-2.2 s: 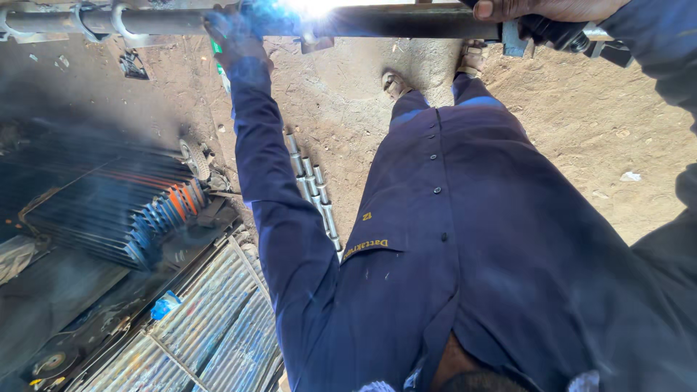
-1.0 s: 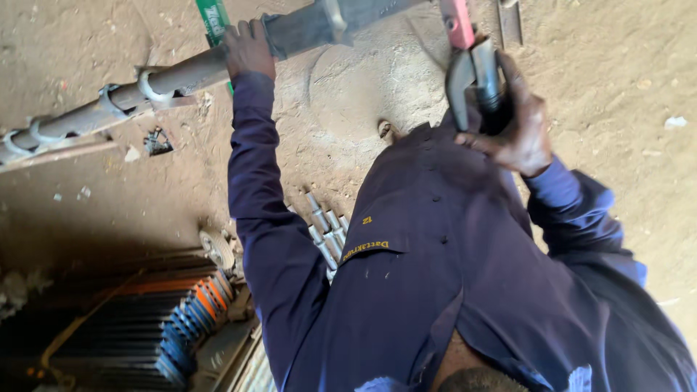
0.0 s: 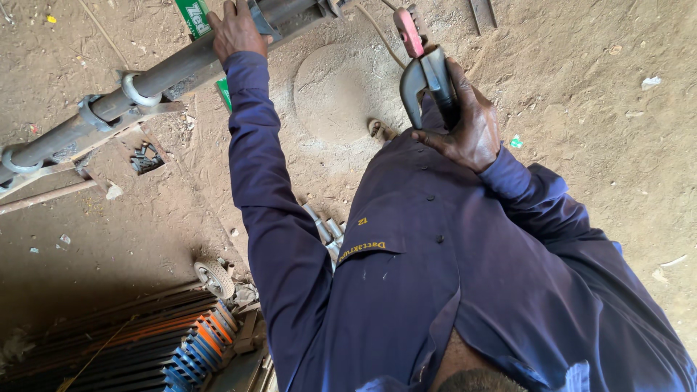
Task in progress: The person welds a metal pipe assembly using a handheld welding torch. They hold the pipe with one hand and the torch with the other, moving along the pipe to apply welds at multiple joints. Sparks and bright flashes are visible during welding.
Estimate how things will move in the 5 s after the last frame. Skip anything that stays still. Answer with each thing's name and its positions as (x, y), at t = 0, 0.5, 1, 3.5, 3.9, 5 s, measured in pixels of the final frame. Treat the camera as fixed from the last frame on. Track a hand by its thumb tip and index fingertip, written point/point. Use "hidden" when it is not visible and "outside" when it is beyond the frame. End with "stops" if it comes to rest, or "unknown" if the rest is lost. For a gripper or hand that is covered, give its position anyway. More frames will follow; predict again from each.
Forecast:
welding electrode holder with red jaws and black handle: (429, 81) (425, 82) (425, 83) (392, 21) (361, 26) (335, 71)
left hand: (267, 38)/outside (266, 41)/outside (267, 36)/outside (253, 82)/(239, 84) (182, 168)/(172, 175) (179, 157)/(176, 161)
right hand: (413, 137)/(457, 56) (410, 138)/(453, 57) (408, 136)/(450, 57) (395, 88)/(415, 5) (352, 88)/(386, 12) (322, 126)/(362, 60)

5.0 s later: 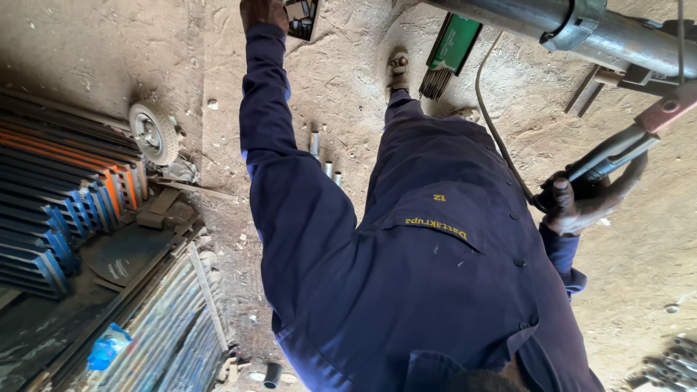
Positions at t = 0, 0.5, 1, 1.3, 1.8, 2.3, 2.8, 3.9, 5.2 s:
welding electrode holder with red jaws and black handle: (619, 148) (601, 169) (611, 186) (609, 201) (618, 201) (627, 189) (628, 183) (618, 171) (613, 167)
left hand: (278, 8)/(266, 6) outside (572, 19)/(576, 13) outside outside outside outside outside (502, 10)/outside
right hand: (558, 179)/(642, 156) (543, 187)/(620, 183) (552, 206)/(627, 197) (553, 218)/(626, 209) (560, 222)/(644, 204) (564, 220)/(661, 192) (567, 212)/(661, 187) (559, 201)/(650, 172) (559, 197)/(646, 166)

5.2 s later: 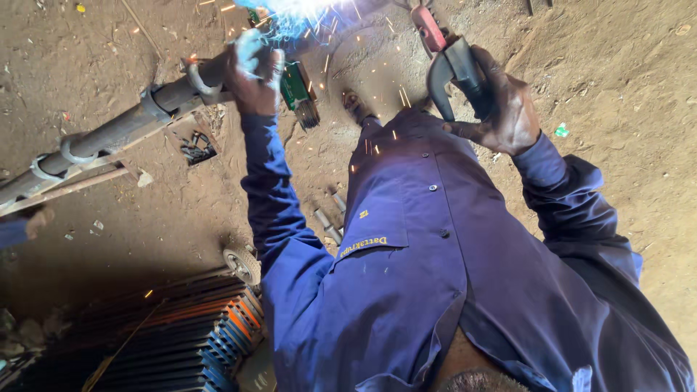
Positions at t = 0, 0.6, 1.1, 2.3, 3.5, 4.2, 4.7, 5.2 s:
welding electrode holder with red jaws and black handle: (455, 68) (446, 67) (438, 61) (430, 63) (453, 52) (421, 143) (402, 157) (372, 153)
left hand: (280, 49)/(255, 28) (349, 74)/(403, 27) (344, 56)/(404, 52) (337, 67)/(386, 53) (302, 58)/(327, 41) (321, 25)/outside (307, 51)/(302, 40) (231, 78)/(207, 30)
right hand: (444, 127)/(479, 44) (430, 127)/(460, 41) (428, 124)/(448, 42) (424, 118)/(446, 36) (437, 110)/(476, 41) (384, 177)/(445, 144) (375, 197)/(425, 155) (359, 198)/(390, 143)

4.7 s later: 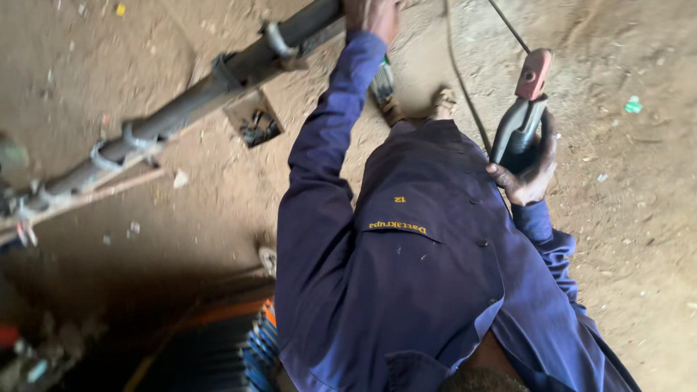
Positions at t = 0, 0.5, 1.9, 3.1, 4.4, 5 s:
welding electrode holder with red jaws and black handle: (522, 120) (485, 117) (382, 138) (379, 136) (419, 142) (397, 126)
left hand: (380, 17)/(376, 5) (300, 52)/outside (300, 36)/outside (302, 38)/outside (315, 30)/outside (317, 12)/outside
right hand: (488, 170)/(548, 116) (469, 171)/(505, 104) (363, 186)/(403, 131) (360, 183)/(398, 126) (388, 183)/(440, 138) (376, 174)/(421, 118)

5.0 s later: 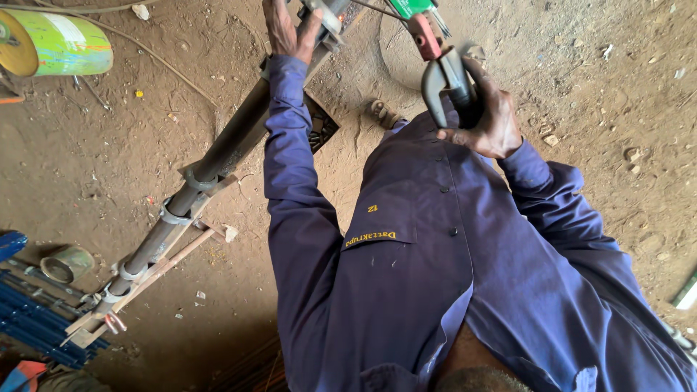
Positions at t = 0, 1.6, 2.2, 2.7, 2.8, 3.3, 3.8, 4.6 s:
welding electrode holder with red jaws and black handle: (446, 76) (425, 69) (425, 66) (433, 58) (453, 51) (498, 27) outside outside
right hand: (439, 135)/(469, 58) (421, 126)/(443, 45) (421, 124)/(442, 45) (428, 120)/(456, 37) (437, 114)/(472, 32) (479, 92)/outside (510, 14)/outside outside

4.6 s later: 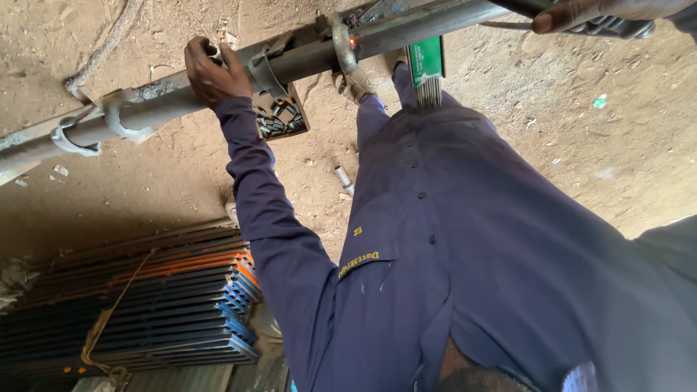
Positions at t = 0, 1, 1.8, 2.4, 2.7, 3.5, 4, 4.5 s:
welding electrode holder with red jaws and black handle: (555, 11) outside (452, 160) (393, 196) (378, 194) (390, 185) stops
left hand: (216, 46)/(208, 44) (231, 37)/(216, 35) (311, 53)/outside (293, 95)/(292, 75) (291, 83)/(298, 70) (278, 81)/(277, 77) (285, 83)/(289, 75) (288, 88)/(293, 82)
right hand: (539, 37)/(564, 28) (540, 36)/outside (420, 189)/(482, 151) (366, 220)/(416, 185) (353, 224)/(401, 179) (367, 208)/(413, 174) stops

